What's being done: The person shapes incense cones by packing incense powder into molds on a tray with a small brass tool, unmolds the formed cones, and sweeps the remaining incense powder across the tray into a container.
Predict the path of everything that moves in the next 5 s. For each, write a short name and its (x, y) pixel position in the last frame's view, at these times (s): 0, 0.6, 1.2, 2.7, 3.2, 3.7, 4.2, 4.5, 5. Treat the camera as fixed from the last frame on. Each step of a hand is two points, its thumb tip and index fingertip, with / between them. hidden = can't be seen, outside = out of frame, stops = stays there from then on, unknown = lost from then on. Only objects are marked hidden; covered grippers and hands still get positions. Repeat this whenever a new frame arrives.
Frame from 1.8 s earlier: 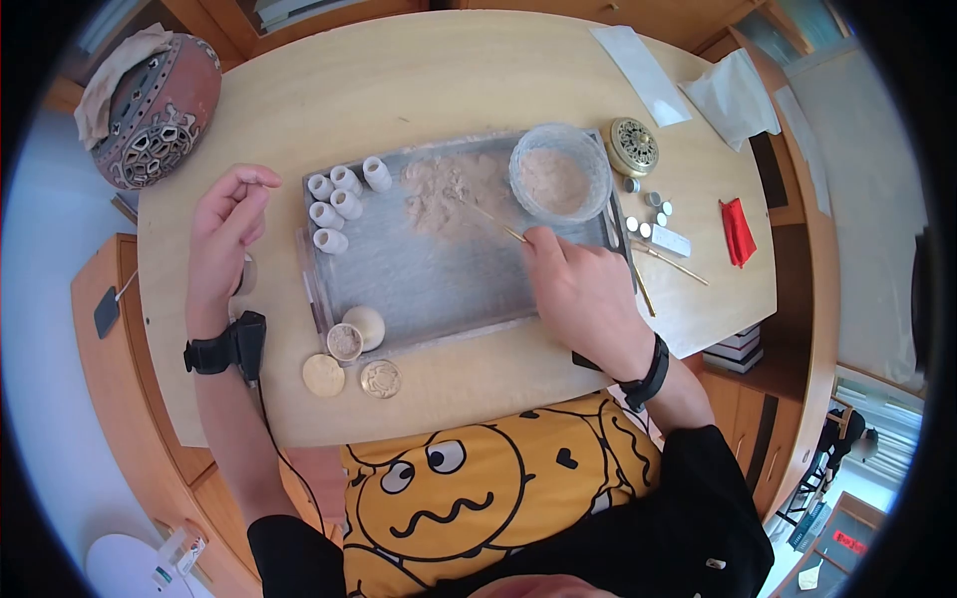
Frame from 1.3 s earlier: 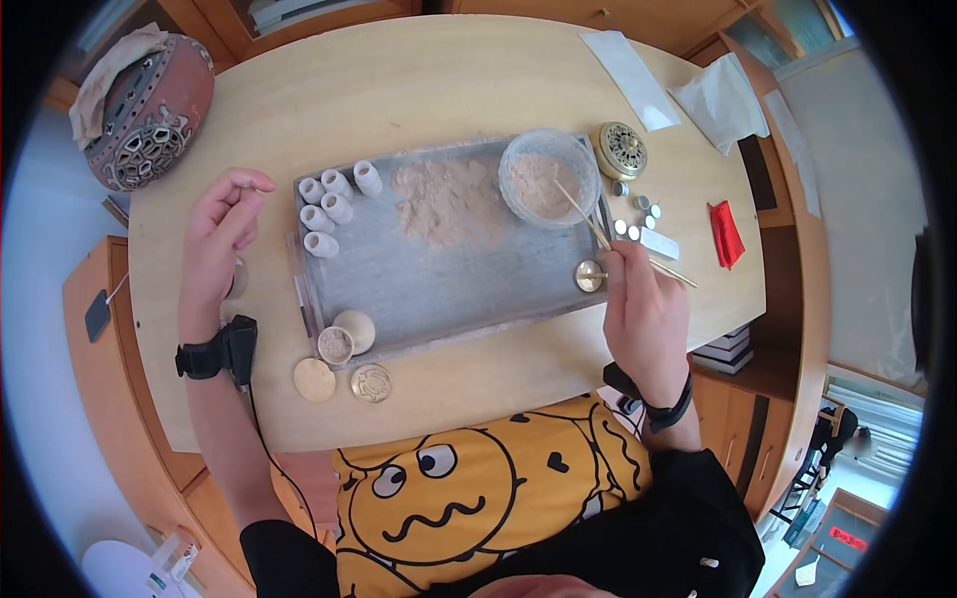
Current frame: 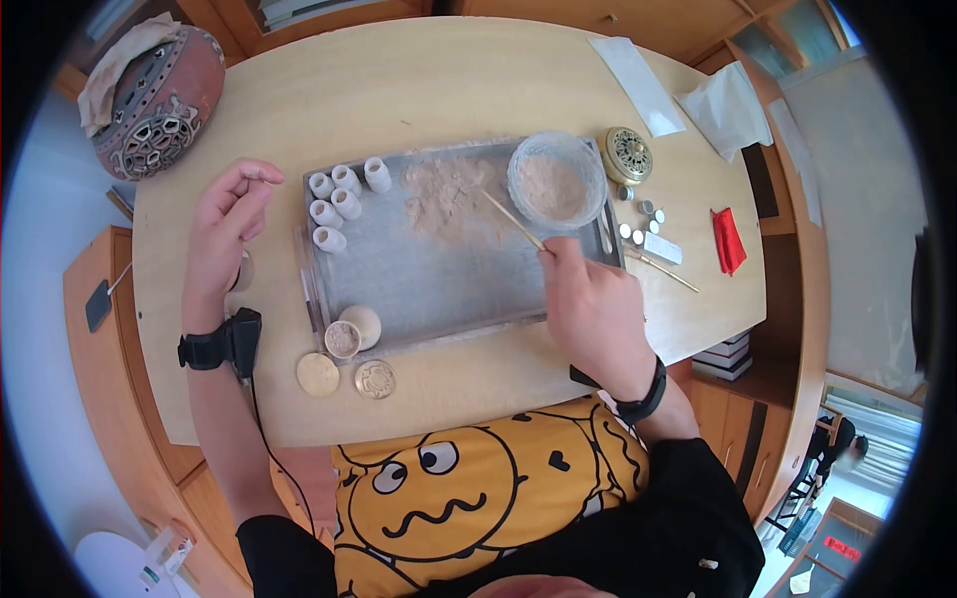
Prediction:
flat-tipped brass spatula: (522, 229) (582, 239) (502, 241) (491, 249) (584, 229) (531, 272) (501, 236) (574, 233) (543, 272)
right hand: (548, 265)/(556, 260) (602, 275)/(602, 275) (515, 261)/(525, 256) (506, 269)/(517, 269) (594, 268)/(598, 265) (546, 291)/(558, 290) (520, 262)/(532, 262) (585, 265)/(592, 265) (558, 288)/(567, 286)

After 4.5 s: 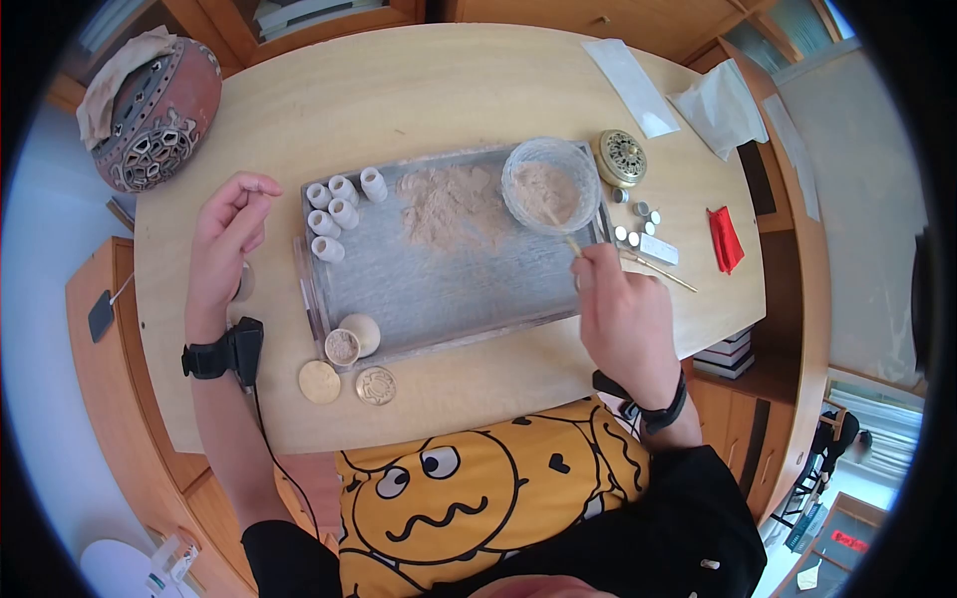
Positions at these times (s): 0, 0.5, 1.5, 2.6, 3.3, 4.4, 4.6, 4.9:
flat-tipped brass spatula: (568, 238) (540, 276) (571, 239) (499, 236) (526, 289) (572, 236) (548, 255) (499, 286)
right hand: (580, 269)/(587, 269) (554, 292)/(563, 290) (587, 265)/(587, 265) (526, 275)/(532, 270) (549, 303)/(553, 303) (588, 271)/(587, 274) (572, 289)/(572, 290) (520, 314)/(532, 311)

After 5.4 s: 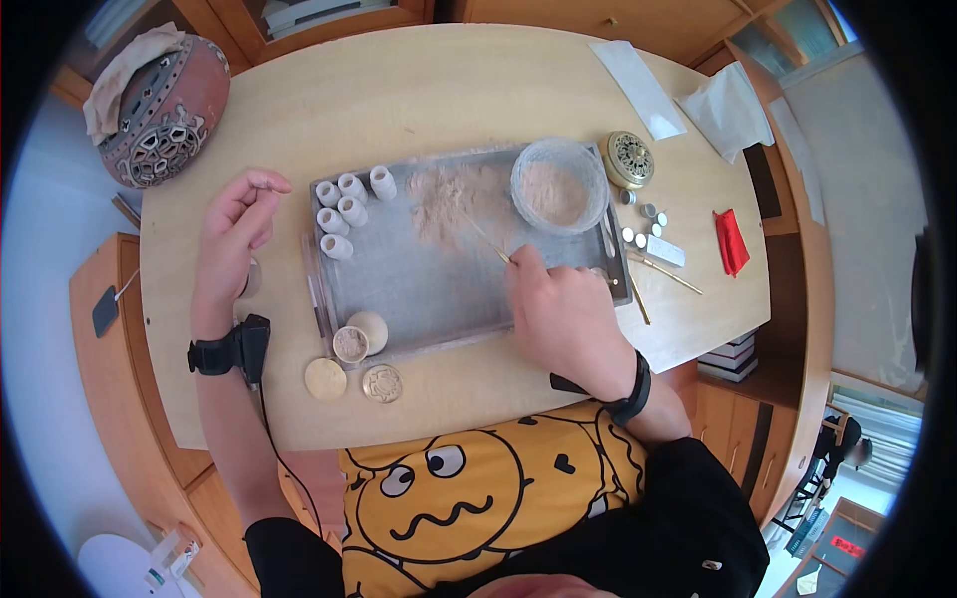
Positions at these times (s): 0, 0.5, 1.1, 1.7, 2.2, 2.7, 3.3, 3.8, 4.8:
flat-tipped brass spatula: (498, 251) (583, 235) (509, 289) (509, 309) (596, 288) (593, 290) (582, 281) stops
small long-handled brass spoon: (637, 295) (637, 295) (637, 295) (637, 295) (637, 295) (637, 295) (634, 288) (636, 287) (670, 286)
right hand: (524, 287)/(527, 276) (600, 271)/(596, 273) (542, 314)/(545, 310) (540, 336)/(538, 314) (597, 323)/(603, 296) (594, 321)/(601, 293) (646, 306)/(659, 311) (652, 301)/(653, 285) (681, 325)/(683, 306)

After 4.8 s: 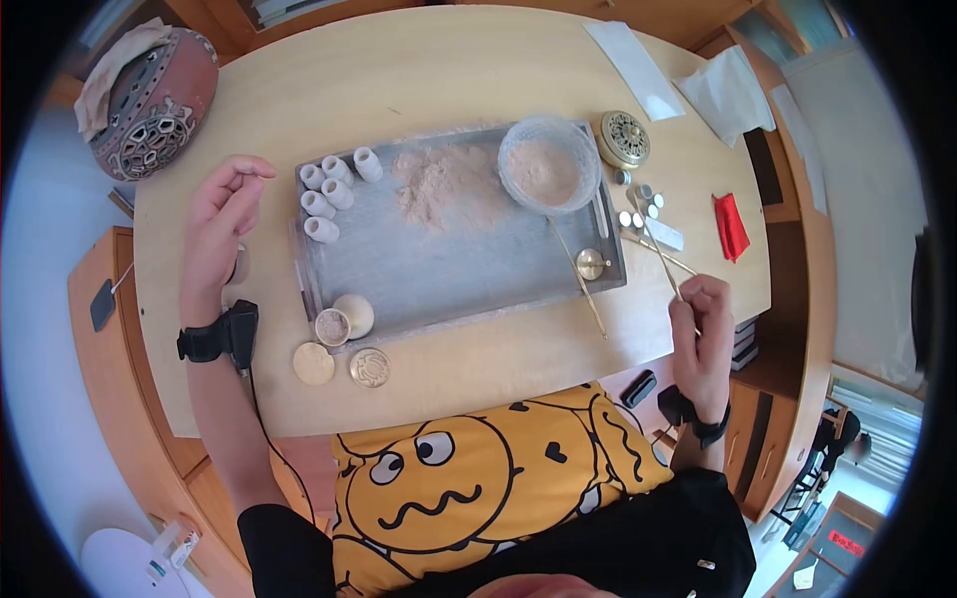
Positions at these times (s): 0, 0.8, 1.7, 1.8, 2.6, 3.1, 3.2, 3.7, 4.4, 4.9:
small long-handled brass spoon: (667, 269) (494, 258) (488, 235) (486, 232) (569, 222) (523, 252) (512, 241) (479, 213) (560, 218) (490, 283)
right hand: (678, 310)/(680, 289) (531, 311)/(516, 273) (514, 263)/(496, 236) (516, 264)/(498, 235) (590, 266)/(583, 232) (561, 292)/(540, 262) (557, 285)/(536, 259) (527, 260)/(500, 227) (586, 270)/(577, 233) (543, 322)/(518, 291)

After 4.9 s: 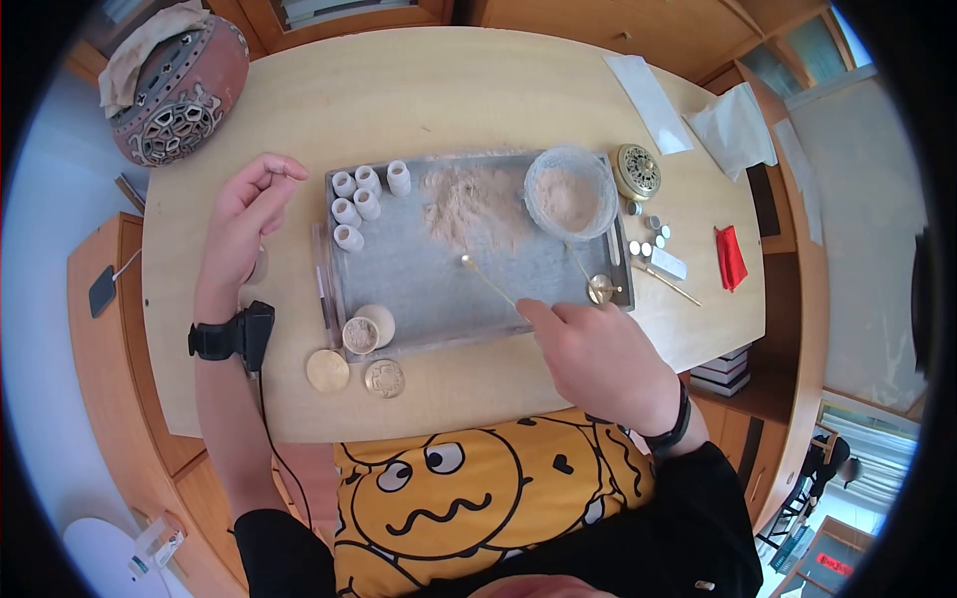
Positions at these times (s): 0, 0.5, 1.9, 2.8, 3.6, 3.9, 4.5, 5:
small long-handled brass spoon: (508, 302) (491, 239) (515, 271) (560, 230) (513, 249) (505, 224) (517, 228) (587, 241)
right hand: (558, 342)/(536, 311) (526, 291)/(520, 271) (555, 317)/(538, 285) (574, 288)/(568, 249) (556, 298)/(536, 263) (537, 272)/(525, 248) (554, 287)/(538, 242) (604, 290)/(598, 256)

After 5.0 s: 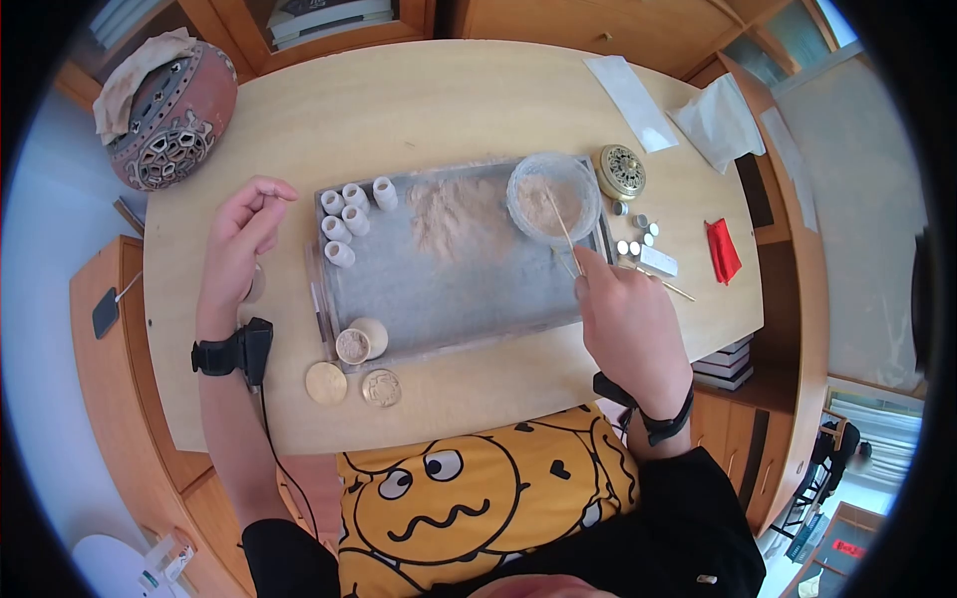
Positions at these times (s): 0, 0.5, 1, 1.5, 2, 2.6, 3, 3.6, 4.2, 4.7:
small long-handled brass spoon: (571, 245) (525, 272) (493, 228) (512, 231) (561, 243) (488, 257) (478, 230) (562, 237) (492, 301) (470, 246)
right hand: (591, 293)/(583, 259) (559, 316)/(541, 286) (517, 268)/(510, 252) (551, 293)/(543, 262) (582, 296)/(578, 267) (524, 307)/(512, 282) (502, 273)/(502, 264) (578, 283)/(573, 250) (535, 343)/(512, 309) (496, 290)/(497, 275)

